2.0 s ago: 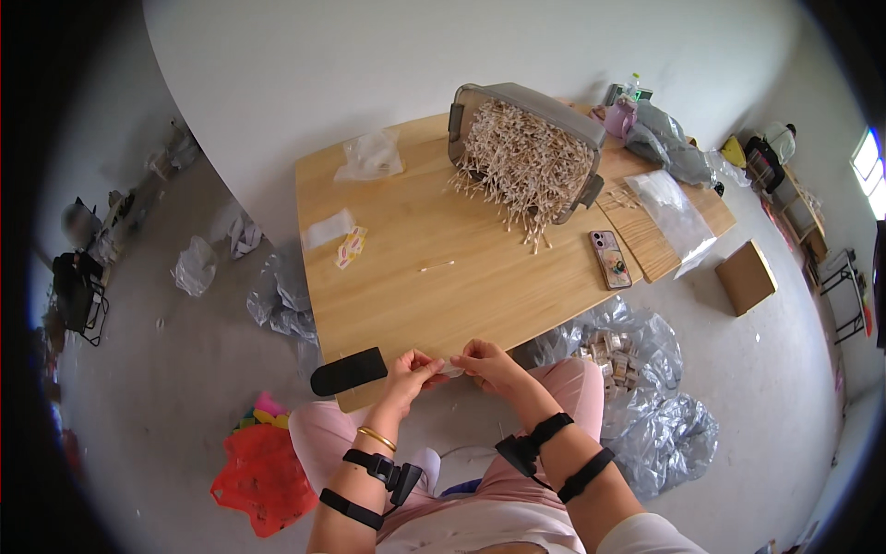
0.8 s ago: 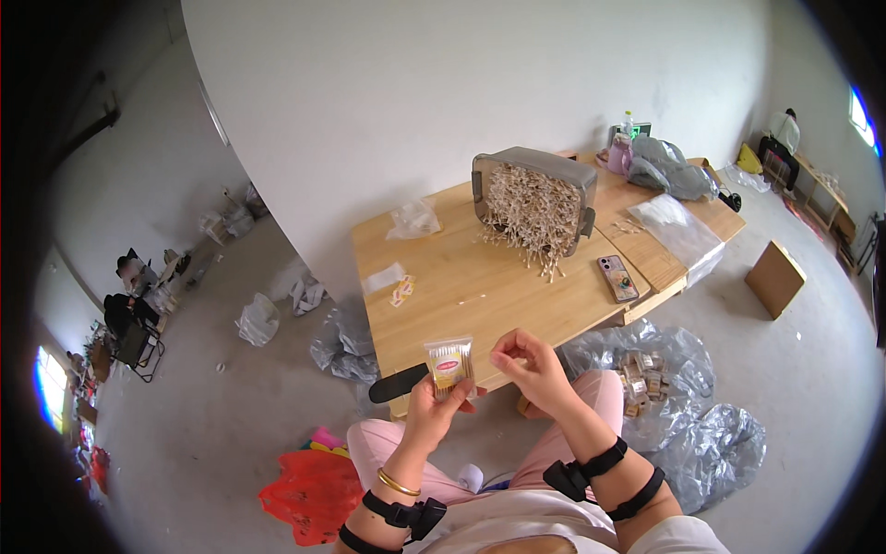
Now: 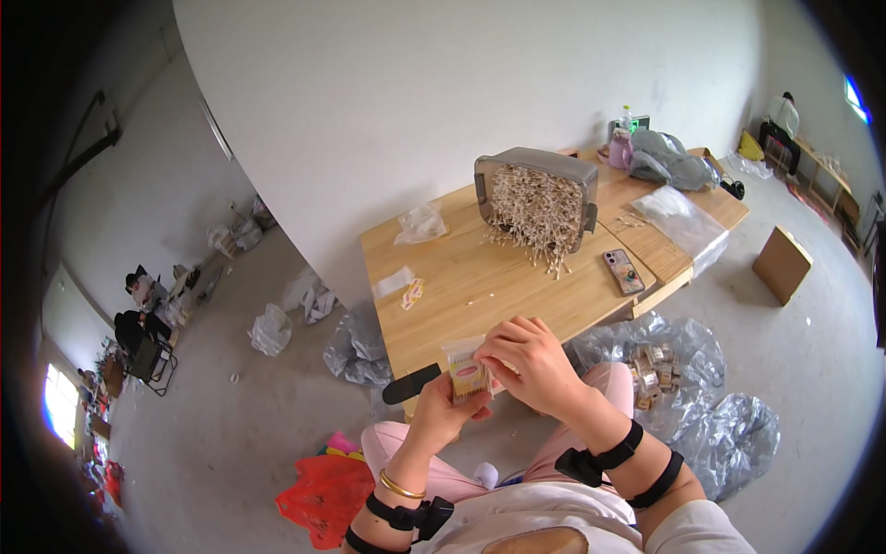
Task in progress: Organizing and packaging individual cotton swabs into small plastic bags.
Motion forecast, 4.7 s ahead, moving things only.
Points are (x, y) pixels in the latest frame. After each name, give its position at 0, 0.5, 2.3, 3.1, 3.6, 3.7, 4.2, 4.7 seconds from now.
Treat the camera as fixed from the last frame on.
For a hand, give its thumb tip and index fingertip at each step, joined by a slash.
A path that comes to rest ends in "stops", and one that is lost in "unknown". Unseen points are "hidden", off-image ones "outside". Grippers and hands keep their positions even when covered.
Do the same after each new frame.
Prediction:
left hand: (489, 393)/(485, 379) (485, 395)/(479, 385) (455, 380)/(452, 378) (464, 381)/(466, 376) (456, 383)/(463, 374) (455, 383)/(462, 375) (460, 382)/(464, 377) (471, 384)/(462, 370)
right hand: (492, 367)/(484, 357) (487, 372)/(482, 364) (476, 369)/(483, 364) (476, 375)/(471, 366) (480, 369)/(470, 364) (480, 367)/(469, 366) (486, 357)/(473, 359) (475, 379)/(476, 369)

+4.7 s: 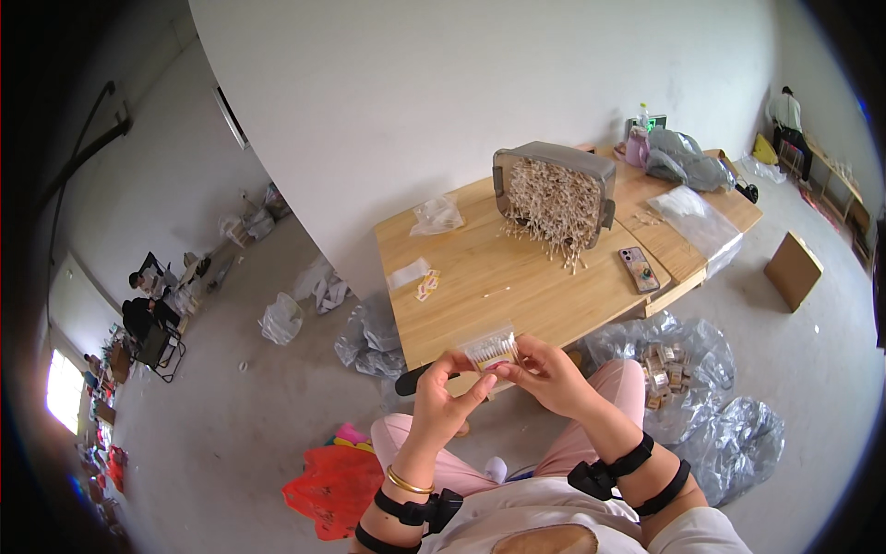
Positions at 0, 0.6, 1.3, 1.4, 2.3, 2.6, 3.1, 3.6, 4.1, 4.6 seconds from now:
small clear bag of cotton swabs: (490, 355) (495, 376) (650, 328) (668, 321) hidden hidden hidden hidden hidden hidden
left hand: (490, 377)/(480, 362) (493, 389)/(488, 371) (464, 404)/(461, 385) (458, 405)/(455, 387) (480, 392)/(477, 383) (470, 369)/(464, 361) (448, 309)/(431, 291) (454, 298)/(438, 280) (435, 285)/(419, 272) (424, 282)/(416, 273)
right hand: (494, 372)/(494, 362) (507, 387)/(508, 363) (667, 336)/(673, 331) (688, 329)/(694, 324) (582, 356)/(583, 354) (538, 342)/(539, 334) (530, 336)/(527, 325) stops

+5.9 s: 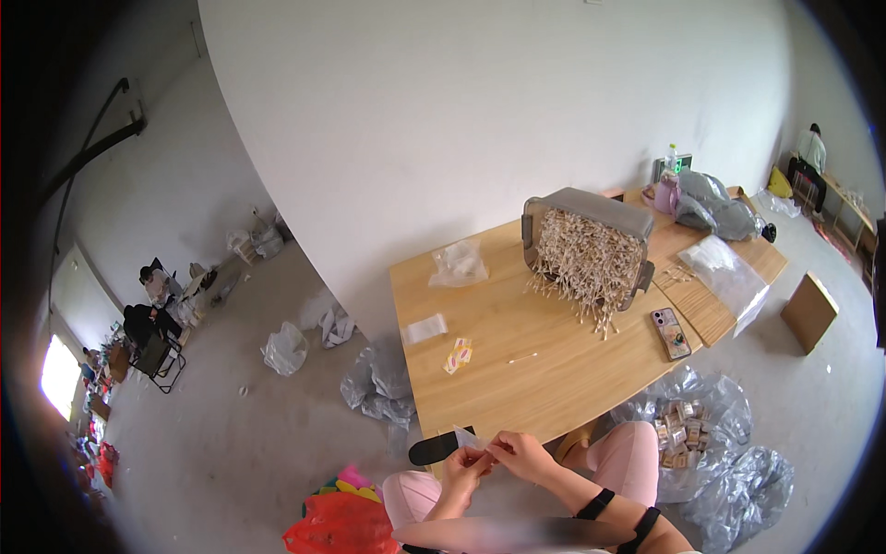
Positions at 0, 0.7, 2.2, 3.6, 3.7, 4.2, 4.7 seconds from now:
stack of small clear plastic bags: (425, 328) (425, 328) (425, 328) (427, 328) (431, 328) (431, 343) (423, 363)
single empty clear plastic bag: (471, 443) (489, 483) (428, 451) (425, 442) stops
left hand: (491, 453)/(486, 456) (500, 485)/(482, 433) (428, 470)/(418, 442) (427, 331)/(420, 318) (431, 326)/(427, 315) (426, 337)/(423, 334) (469, 363)/(460, 341)
right hand: (488, 449)/(493, 448) (495, 463)/(498, 464) (525, 465)/(525, 468) (556, 399)/(556, 394) stops

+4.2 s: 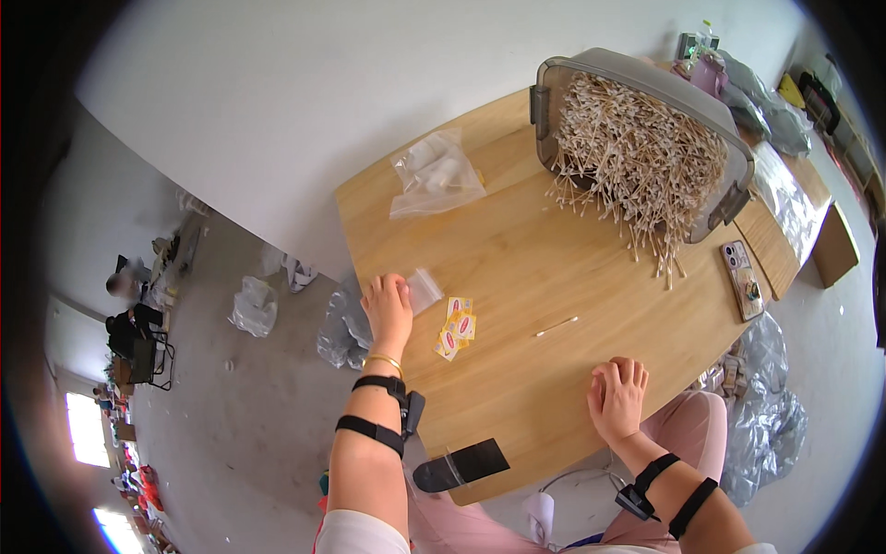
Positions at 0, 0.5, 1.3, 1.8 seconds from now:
stack of small clear plastic bags: (414, 295) (407, 347) (421, 339) (421, 339)
pile of yellow and pink labels: (457, 328) (457, 328) (478, 370) (487, 385)
left hand: (405, 288)/(400, 283) (475, 332)/(457, 299) (504, 389)/(462, 352) (514, 394)/(482, 356)

